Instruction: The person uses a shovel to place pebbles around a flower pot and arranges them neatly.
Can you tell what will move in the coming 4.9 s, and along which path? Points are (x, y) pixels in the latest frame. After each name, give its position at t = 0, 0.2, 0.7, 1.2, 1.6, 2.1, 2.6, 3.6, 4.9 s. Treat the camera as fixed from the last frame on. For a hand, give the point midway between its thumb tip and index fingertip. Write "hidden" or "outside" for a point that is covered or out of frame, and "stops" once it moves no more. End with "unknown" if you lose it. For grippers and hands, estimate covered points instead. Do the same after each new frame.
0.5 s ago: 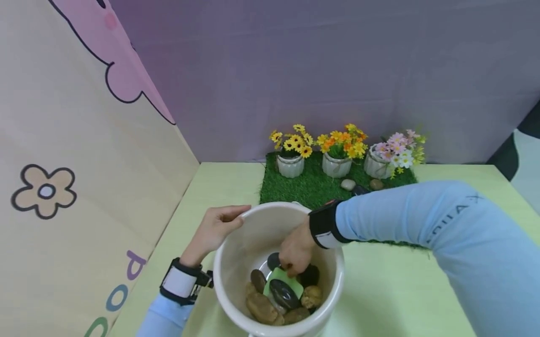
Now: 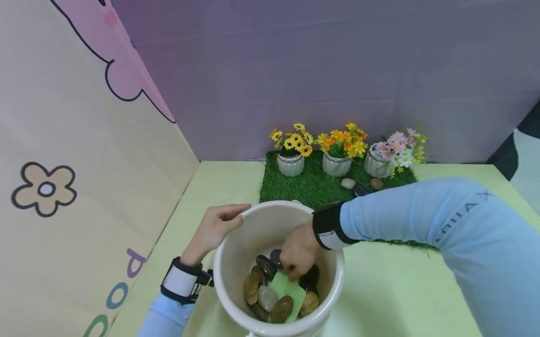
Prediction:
small green shovel: (289, 290) (287, 289) (285, 290) (278, 284) (271, 274) (271, 273) (267, 262) (294, 211) (338, 190)
brown oval pebble: (283, 309) (278, 309) (272, 314) (261, 309) (250, 300) (243, 292) (234, 269) (265, 212) (315, 183)
light grey-beige pebble: (267, 298) (266, 294) (262, 291) (256, 281) (252, 273) (259, 275) (255, 259) (285, 208) (330, 185)
right hand: (300, 274) (298, 274) (299, 274) (295, 268) (293, 262) (294, 263) (290, 257) (314, 214) (353, 197)

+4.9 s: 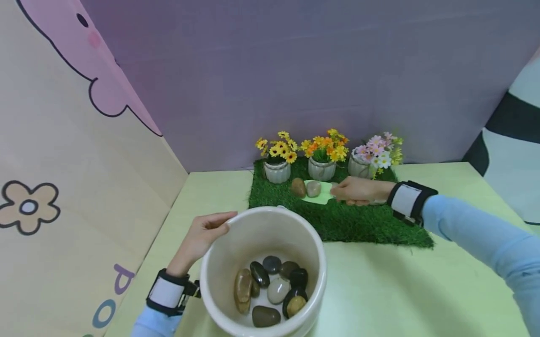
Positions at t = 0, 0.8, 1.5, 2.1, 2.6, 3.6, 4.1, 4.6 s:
small green shovel: (321, 193) (328, 199) (330, 198) (329, 197) (334, 195) (327, 184) (253, 253) hidden
brown oval pebble: (299, 187) (310, 192) (313, 188) stops
light grey-beige pebble: (313, 188) (322, 195) (325, 193) (325, 191) stops
right hand: (336, 199) (340, 207) (340, 207) (339, 205) (348, 198) (347, 191) (279, 233) unknown

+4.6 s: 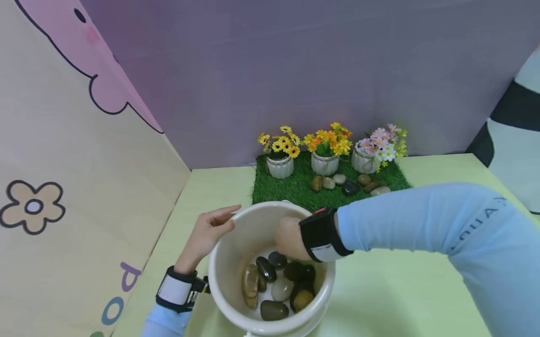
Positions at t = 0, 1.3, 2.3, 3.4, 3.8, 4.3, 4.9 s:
small green shovel: hidden (271, 286) (259, 264) (268, 237) (281, 222) (295, 195) (313, 184)
large black pebble: hidden (253, 303) (231, 271) (241, 240) (253, 224) (270, 194) (290, 179)
black oval pebble: hidden (265, 307) (250, 277) (258, 248) (270, 231) (286, 202) (303, 187)

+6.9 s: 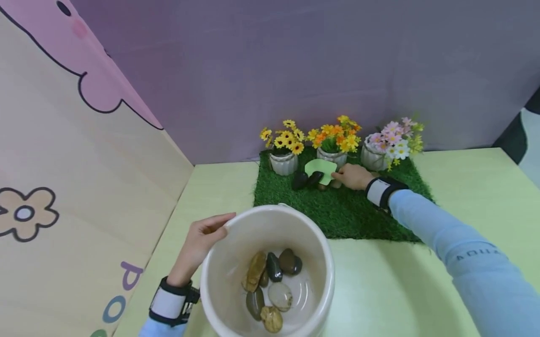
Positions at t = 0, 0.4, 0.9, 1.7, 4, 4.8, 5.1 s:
small green shovel: (321, 170) (323, 171) (324, 171) (318, 167) (267, 272) (283, 306) (276, 304)
long tan-brown pebble: (255, 271) (255, 271) (255, 271) (255, 271) (260, 291) (277, 327) (267, 322)
glossy black oblong pebble: (274, 267) (274, 267) (274, 267) (274, 267) (286, 292) hidden hidden
right hand: (340, 180) (341, 180) (343, 180) (340, 180) (287, 264) (299, 291) (299, 295)

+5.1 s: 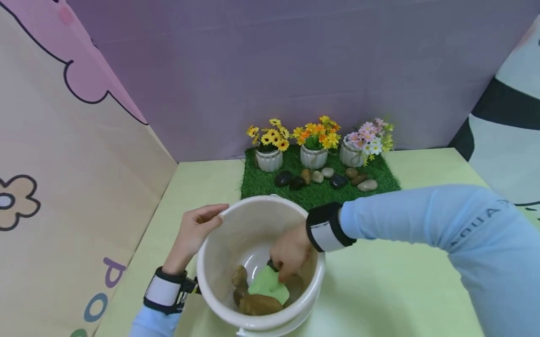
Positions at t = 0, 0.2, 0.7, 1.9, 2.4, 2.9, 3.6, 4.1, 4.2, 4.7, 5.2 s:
small green shovel: (269, 286) (266, 283) (258, 276) (244, 243) (246, 232) (256, 193) (278, 174) (288, 173) (289, 175) stops
flat brown pebble: hidden hidden hidden (221, 242) (225, 230) (238, 188) (263, 167) (276, 165) (277, 167) (276, 175) (266, 178)
long tan-brown pebble: (261, 304) (255, 304) (246, 299) (263, 286) stops
right hand: (291, 276) (288, 275) (282, 267) (276, 237) (276, 231) (283, 200) (298, 181) (308, 180) (307, 183) (300, 187) (300, 185)

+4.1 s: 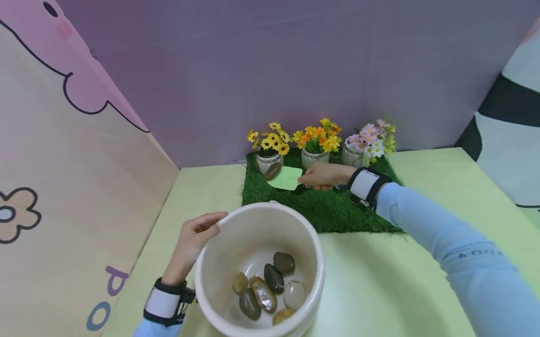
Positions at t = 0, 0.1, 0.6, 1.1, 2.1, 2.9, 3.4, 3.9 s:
small green shovel: (287, 178) (288, 180) (287, 185) (287, 183) (284, 159) (246, 247) hidden hidden
flat brown pebble: (273, 170) (275, 173) (276, 179) (266, 183) stops
right hand: (307, 185) (306, 187) (301, 191) (301, 189) (306, 178) (268, 229) unknown

